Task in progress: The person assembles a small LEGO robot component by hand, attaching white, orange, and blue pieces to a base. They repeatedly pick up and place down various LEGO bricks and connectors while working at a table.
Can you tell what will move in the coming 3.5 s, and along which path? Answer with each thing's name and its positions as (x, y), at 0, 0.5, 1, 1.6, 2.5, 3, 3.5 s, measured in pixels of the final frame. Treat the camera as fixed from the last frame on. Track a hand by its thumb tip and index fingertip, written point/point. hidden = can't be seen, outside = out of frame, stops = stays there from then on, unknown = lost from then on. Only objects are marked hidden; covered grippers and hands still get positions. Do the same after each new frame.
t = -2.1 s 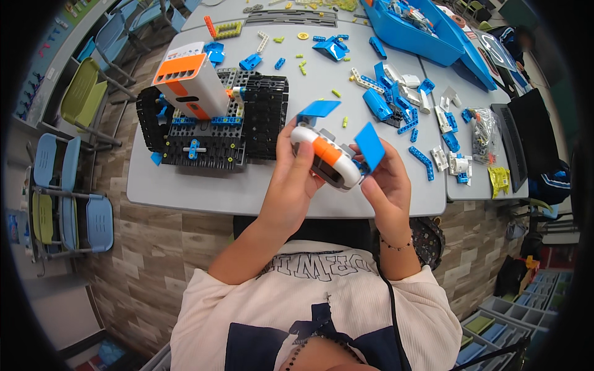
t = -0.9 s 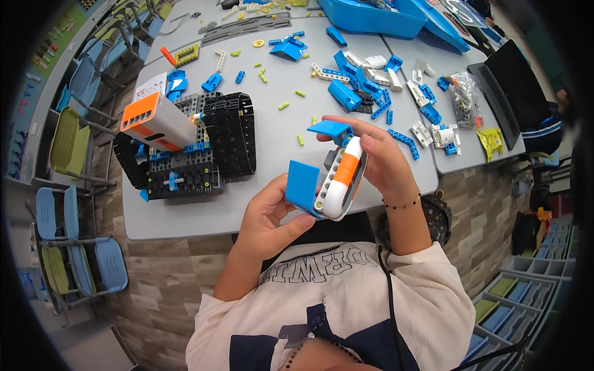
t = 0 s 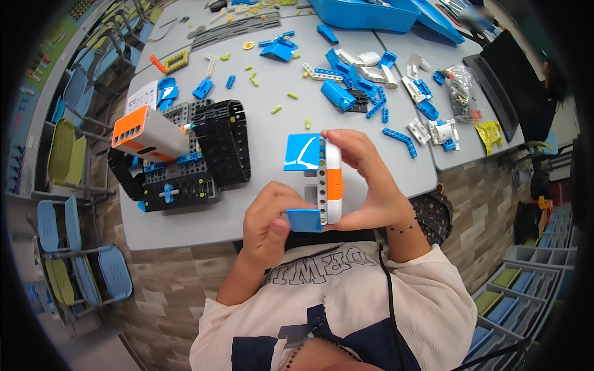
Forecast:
white and orange sensor assembly with blue flaps: (321, 181) (318, 181) (321, 168) (321, 166) (323, 174) stops
left hand: (292, 220)/(307, 206) (304, 197)/(296, 180) (303, 199)/(299, 184) (291, 216)/(292, 210) unknown
right hand: (325, 226)/(327, 134) (324, 222)/(320, 144) (334, 205)/(329, 145) (449, 151)/(455, 138) (444, 143)/(442, 122) (441, 137)/(441, 121) (448, 138)/(449, 115)

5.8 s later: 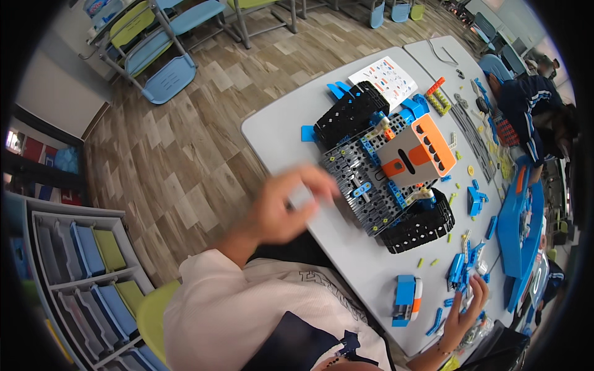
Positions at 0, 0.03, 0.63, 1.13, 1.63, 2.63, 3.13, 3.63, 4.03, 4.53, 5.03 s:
white and orange sensor assembly with blue flaps: (407, 300) (407, 300) (407, 300) (407, 300) (413, 290) (411, 303) (408, 296) stops
small blue square tile: (307, 134) (307, 134) (292, 143) (357, 280) (374, 323) (402, 311) (401, 299) (403, 297) (404, 295) (401, 297) (400, 305)
left hand: (324, 217)/(341, 197) (309, 184)/(317, 156) (289, 151)/(289, 131) (346, 279)/(362, 260) (360, 316)/(366, 322) (397, 308)/(404, 295) (402, 295)/(407, 284) (403, 293)/(408, 280) (400, 288)/(402, 255) (402, 294)/(409, 256) (398, 303)/(413, 259)
right hand: (460, 296)/(470, 281) (454, 297)/(466, 279) (423, 254)/(446, 220) (377, 321)/(424, 302) (401, 300)/(423, 294) (392, 307)/(419, 316) (383, 301)/(413, 310) (378, 304)/(419, 302) (378, 305)/(419, 306) (375, 303)/(416, 302) (373, 306)/(416, 309)

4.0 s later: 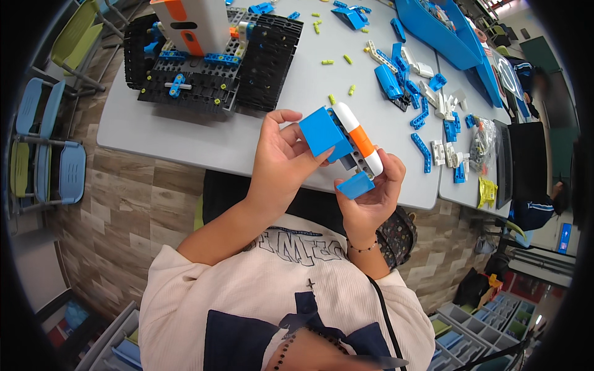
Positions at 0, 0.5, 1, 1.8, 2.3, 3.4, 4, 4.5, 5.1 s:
white and orange sensor assembly with blue flaps: (345, 148) (341, 147) (344, 149) (354, 204) (354, 200) (374, 127) (371, 134) (396, 129) (368, 127)
small blue square tile: (340, 148) (339, 152) (343, 161) (364, 243) (373, 232) (334, 145) (333, 155) (279, 151) (199, 144)
left hand: (328, 144)/(302, 113) (335, 148)/(309, 107) (339, 161)/(312, 105) (212, 218)/(342, 181) (230, 200)/(351, 182) (317, 153)/(310, 129) (319, 163)/(320, 133) (278, 156)/(284, 127) (207, 152)/(195, 132)
right hand: (332, 184)/(378, 149) (328, 184)/(370, 147) (325, 189)/(375, 153) (346, 250)/(392, 228) (348, 247)/(392, 223) (383, 154)/(366, 135) (380, 166)/(364, 140) (393, 157)/(406, 139) (377, 155)/(400, 132)

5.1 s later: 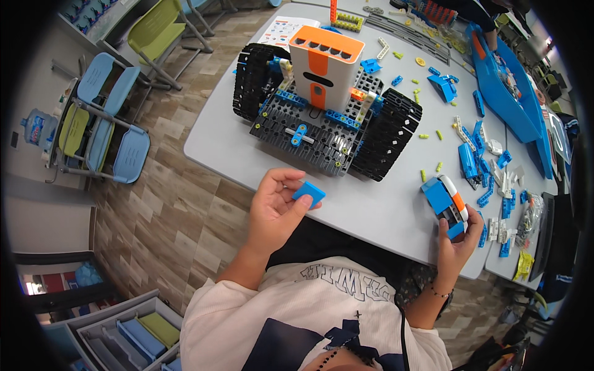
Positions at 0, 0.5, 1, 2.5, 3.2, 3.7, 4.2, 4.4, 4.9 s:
small blue square tile: (309, 195) (302, 197) (334, 230) (421, 185) (404, 163) (402, 192) (407, 199) (417, 199) (459, 199)
tracked robot base with white and orange hub: (320, 109) (320, 109) (320, 109) (325, 132) (328, 141) (324, 158) (329, 134) (330, 132) (357, 160)
left hand: (309, 200)/(301, 179) (297, 203)/(295, 200) (321, 237)/(325, 226) (239, 131)/(239, 116) (216, 153)/(218, 130) (209, 167)/(204, 144) (218, 159)/(219, 133) (244, 155)/(241, 131) (300, 200)/(296, 175)
right hand: (443, 224)/(466, 206) (456, 252)/(494, 240) (343, 241)/(349, 224) (423, 195)/(428, 178) (408, 177)/(417, 161) (403, 204)/(413, 183) (404, 215)/(419, 195) (418, 214)/(432, 202) (461, 209)/(468, 201)

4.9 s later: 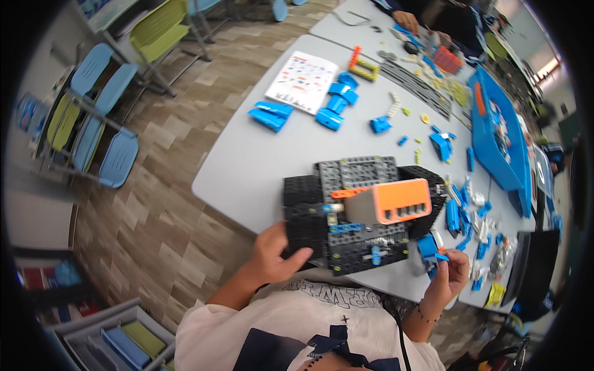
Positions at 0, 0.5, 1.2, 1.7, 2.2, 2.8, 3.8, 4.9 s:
small blue square tile: (442, 257) (451, 208) (421, 168) stops
tracked robot base with white and orange hub: (360, 215) (278, 184) (274, 169) stops
white curved panel: hidden hidden (490, 275) (490, 275) (492, 275) (498, 279) (420, 249) (405, 261)
left hand: (309, 250)/(307, 229) (202, 171)/(204, 146) (165, 159)/(159, 142) (404, 359)/(417, 358) outside (451, 327)/(472, 323) (404, 250)/(408, 231) (393, 261)/(398, 245)
right hand: (442, 261)/(449, 255) (453, 209)/(454, 202) (443, 181)/(445, 169) (479, 277)/(483, 272) (472, 275)/(481, 268) (486, 282)/(488, 277) (428, 277)/(448, 261) (401, 279)/(436, 261)

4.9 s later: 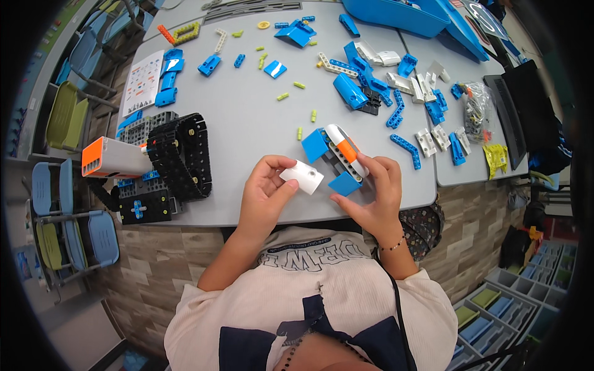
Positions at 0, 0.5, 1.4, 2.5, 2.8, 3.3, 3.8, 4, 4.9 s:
white and orange sensor assembly with blue flaps: (337, 159) (334, 161) (341, 160) (270, 157) (235, 130) (234, 152) (295, 165) (311, 166) (308, 175)
white curved panel: (303, 176) (280, 142) (263, 114) stops
left hand: (296, 183)/(292, 162) (271, 140)/(274, 117) (328, 197)/(309, 124) (216, 222)/(191, 103) (198, 172)/(190, 119) (187, 174)/(188, 117) (312, 236)/(248, 124) (334, 231)/(280, 120) (311, 221)/(293, 149)
right hand: (335, 196)/(360, 155) (337, 198)/(356, 166) (335, 198)/(343, 177) (324, 165)/(275, 122) (301, 117)/(249, 90) (293, 165)/(243, 118) (328, 215)/(320, 142) (328, 224)/(333, 171) (406, 172)/(415, 150)

